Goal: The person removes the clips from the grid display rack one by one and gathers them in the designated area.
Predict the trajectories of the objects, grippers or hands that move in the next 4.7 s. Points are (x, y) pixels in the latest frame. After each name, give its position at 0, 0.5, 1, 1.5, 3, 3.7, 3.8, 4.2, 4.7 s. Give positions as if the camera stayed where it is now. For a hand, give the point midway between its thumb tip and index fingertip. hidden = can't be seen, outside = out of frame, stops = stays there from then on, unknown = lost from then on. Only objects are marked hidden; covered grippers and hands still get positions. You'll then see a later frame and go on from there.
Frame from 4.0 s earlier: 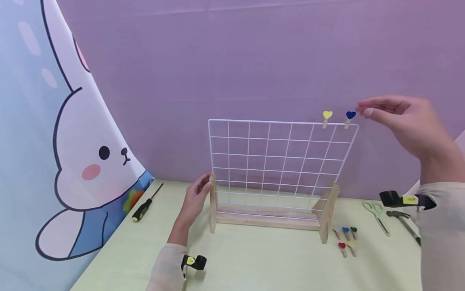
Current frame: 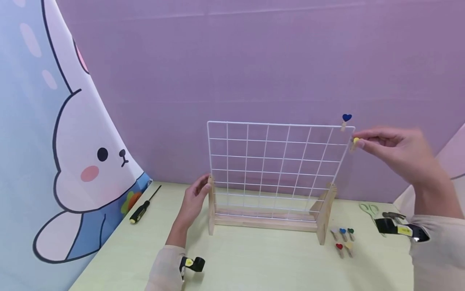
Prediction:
wooden clip with yellow heart: (355, 143) (352, 167) (350, 189) (352, 216) (358, 248) stops
right hand: (357, 143) (354, 166) (351, 189) (353, 214) (356, 248) (354, 248) (354, 248) (355, 248) (361, 241)

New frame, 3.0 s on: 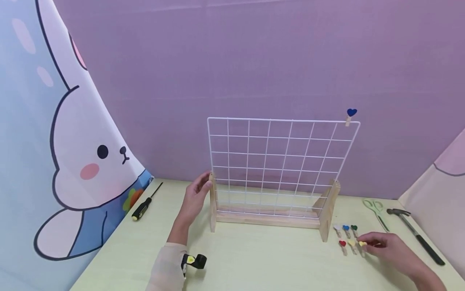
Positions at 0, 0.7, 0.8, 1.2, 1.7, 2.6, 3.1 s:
right hand: (360, 246) (358, 245) (358, 246) (358, 246) (365, 238) (385, 134) (364, 116)

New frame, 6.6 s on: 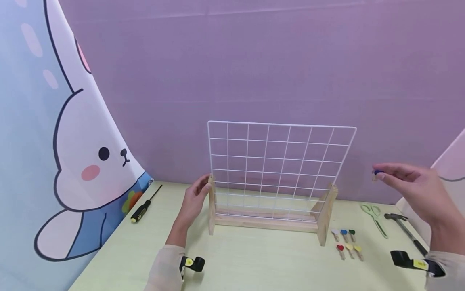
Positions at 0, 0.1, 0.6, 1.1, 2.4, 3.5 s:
wooden clip with dark blue heart: (376, 175) (375, 178) (374, 205) (371, 218) (368, 245) (366, 244)
right hand: (377, 173) (376, 176) (374, 202) (371, 217) (367, 243) (363, 241)

